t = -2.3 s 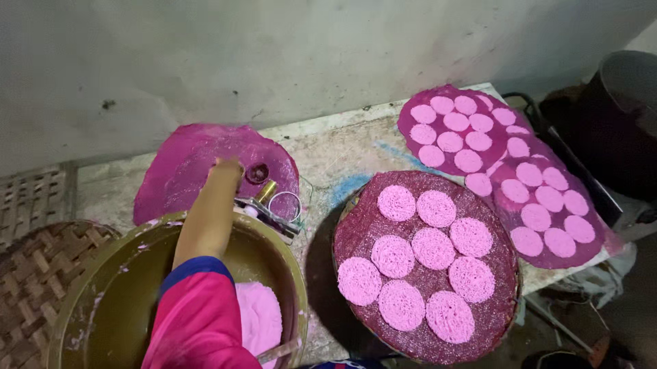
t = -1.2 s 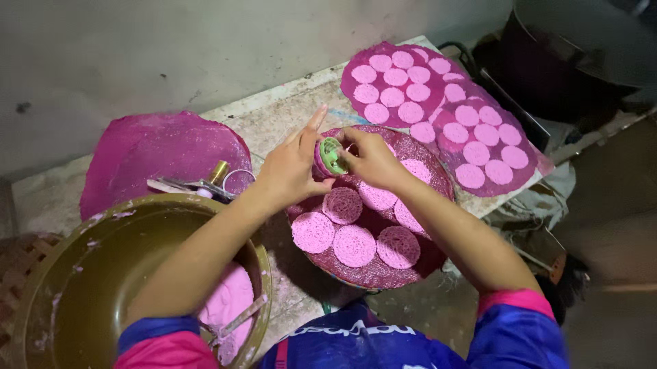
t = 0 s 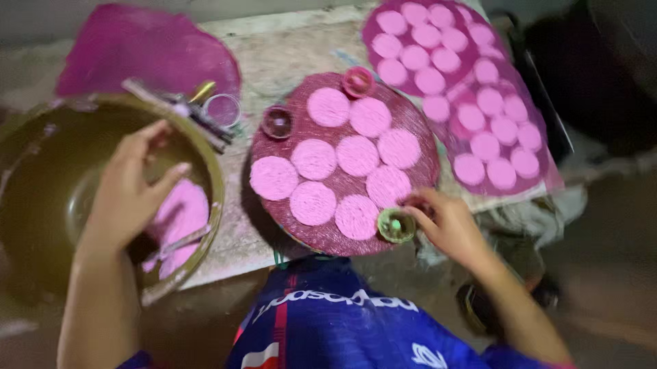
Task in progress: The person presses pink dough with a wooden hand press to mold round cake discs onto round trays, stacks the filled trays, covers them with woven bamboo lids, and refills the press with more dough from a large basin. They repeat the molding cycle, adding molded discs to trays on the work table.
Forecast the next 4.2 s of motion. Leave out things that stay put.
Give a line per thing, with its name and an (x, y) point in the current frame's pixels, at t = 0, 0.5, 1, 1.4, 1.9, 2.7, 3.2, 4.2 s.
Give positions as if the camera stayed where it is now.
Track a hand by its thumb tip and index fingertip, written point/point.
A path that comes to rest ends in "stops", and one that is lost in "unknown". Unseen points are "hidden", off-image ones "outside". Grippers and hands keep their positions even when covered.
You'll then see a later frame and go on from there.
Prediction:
green spacer cup: (396, 224) (390, 221) (384, 218) (384, 218) (384, 218) (384, 218) (384, 218) hidden
round woven bamboo tray: outside outside outside (37, 41) (333, 141) (363, 152) stops
pink mesh sheet with dough discs: (497, 138) (497, 138) (497, 138) (497, 138) (497, 138) (497, 138) (474, 140) (509, 82)
left hand: (185, 172)/(162, 128) outside outside outside (231, 166)/(218, 141) (279, 238)/(267, 214) (437, 153)/(433, 143) (431, 78)/(425, 78)

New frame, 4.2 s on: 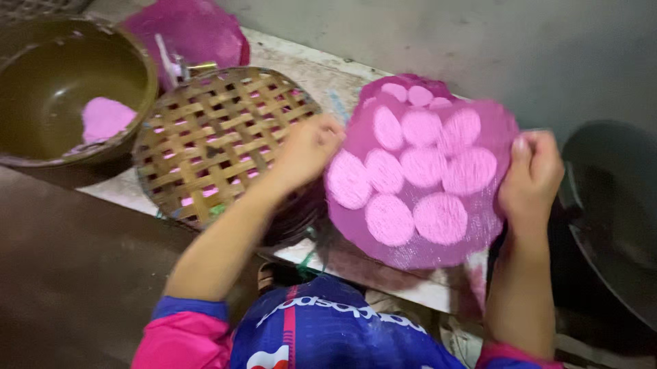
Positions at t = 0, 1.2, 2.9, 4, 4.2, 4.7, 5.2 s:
pink mesh sheet with dough discs: (419, 179) (234, 158) (234, 158) hidden hidden hidden hidden
pink mesh sheet with dough discs: (403, 92) (410, 130) (298, 55) (238, 145) stops
left hand: (342, 138)/(340, 137) (323, 99)/(320, 91) unknown
right hand: (521, 143)/(519, 146) (442, 149)/(442, 150) (394, 3)/(393, 3) (357, 119)/(357, 117) (356, 194)/(356, 175) (420, 164)/(414, 154) (421, 105)/(421, 89)

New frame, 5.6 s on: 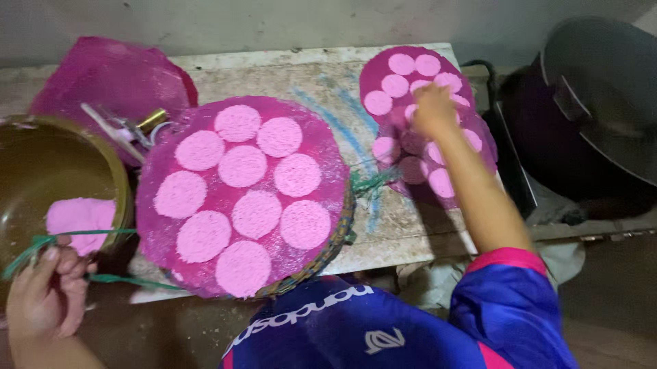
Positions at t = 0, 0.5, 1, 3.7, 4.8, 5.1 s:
stack of bamboo trays with green strings: (251, 207) (251, 207) (251, 207) outside (626, 114) (626, 114)
pink mesh sheet with dough discs: (243, 193) (243, 193) (243, 193) outside outside outside
left hand: (53, 254)/(67, 253) (37, 280)/(44, 272) (41, 287)/(42, 277) outside (433, 59)/(427, 50) (467, 162)/(460, 146)
right hand: (414, 110)/(411, 95) (349, 181)/(350, 185) (348, 136)/(351, 139) outside outside outside

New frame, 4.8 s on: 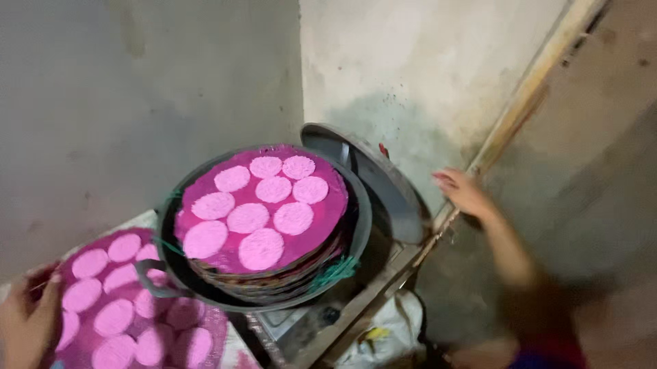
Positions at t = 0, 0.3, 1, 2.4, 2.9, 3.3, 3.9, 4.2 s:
metal pot lid: (372, 179) (367, 173) (315, 137) (263, 199) (256, 198) (248, 182) (248, 182) hidden
left hand: (64, 275)/(61, 266) (155, 353)/(143, 339) (274, 292)/(250, 268) (237, 276)/(213, 254) (224, 306)/(190, 295) outside outside outside
right hand: (439, 186)/(436, 179) (375, 140)/(366, 147) (346, 75)/(354, 87) (214, 145)/(226, 146) (219, 152)/(216, 132) (247, 348)/(238, 350) outside outside

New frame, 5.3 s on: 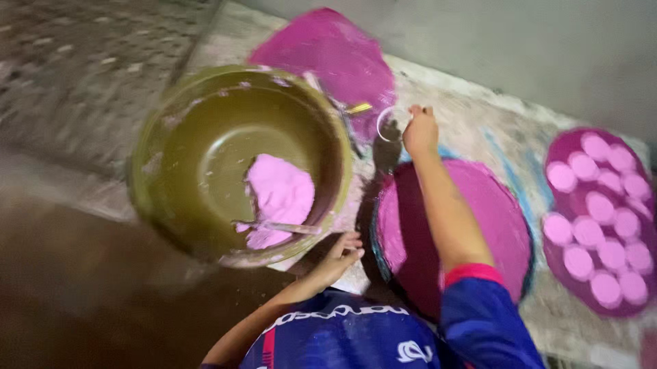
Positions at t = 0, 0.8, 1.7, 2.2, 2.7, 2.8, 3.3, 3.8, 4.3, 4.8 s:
white ring mold: (394, 124) hidden (418, 228) stops
wooden hand dough press: (344, 113) (347, 120) outside (293, 318) (164, 216) (167, 208) (179, 205) (184, 204) (186, 204) (215, 194)
metal dough knife: (277, 227) (277, 227) (277, 227) (277, 227) (260, 223) (268, 220) (268, 174) (295, 229) (271, 222) (241, 197)
lump of pink dough: (279, 195) (279, 195) (279, 195) (279, 195) (279, 195) (279, 195) (283, 205) (283, 198) (284, 192) (283, 211)
left hand: (362, 252)/(359, 235) (365, 247)/(362, 229) (460, 362)/(466, 349) (265, 328)/(279, 315) (197, 234)/(198, 224) (197, 221)/(197, 216) (210, 205)/(201, 194) (216, 201)/(208, 195) (218, 194)/(197, 181) (241, 213)/(225, 179)
right hand: (403, 126)/(404, 113) (352, 141)/(365, 124) outside/(530, 337) (430, 317)/(422, 291) (282, 221)/(277, 201) (290, 219)/(282, 211) (294, 183)/(292, 180) (324, 232)/(315, 228) (299, 229)/(298, 221) (285, 209)/(281, 197)

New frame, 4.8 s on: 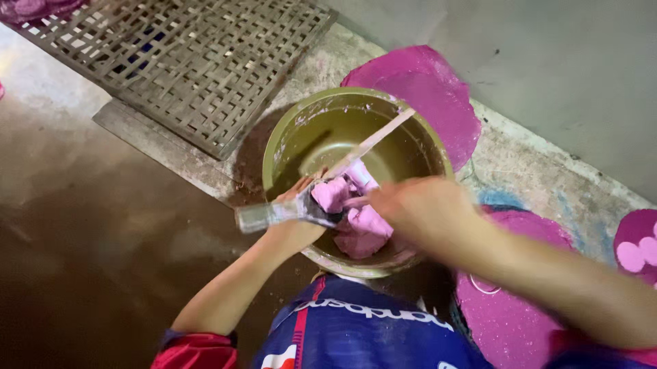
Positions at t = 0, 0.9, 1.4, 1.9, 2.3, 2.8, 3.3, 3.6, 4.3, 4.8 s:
wooden hand dough press: (323, 193) (309, 164) (323, 150) (347, 172) (316, 176) (321, 173) (317, 161) (321, 151) (275, 119) (494, 304)
metal dough knife: (354, 201) (330, 154) (358, 164) (373, 188) (375, 201) (377, 198) (378, 190) (349, 187) (343, 214) (400, 246)
left hand: (334, 215)/(330, 181) (318, 172)/(308, 143) (325, 160)/(311, 123) (335, 180)/(329, 139) (325, 199)/(324, 171) (321, 187)/(322, 157) (325, 181)/(320, 136) (330, 165)/(317, 135) (297, 155)/(293, 136) (465, 326)/(469, 299)
right hand: (391, 221)/(386, 210) (395, 215)/(380, 172) (382, 205)/(378, 188) (395, 198)/(385, 193) (429, 228)/(416, 204) (430, 224)/(420, 200) (428, 220)/(414, 193) (376, 216)/(365, 182) (371, 227)/(363, 204) (617, 314)/(615, 235)

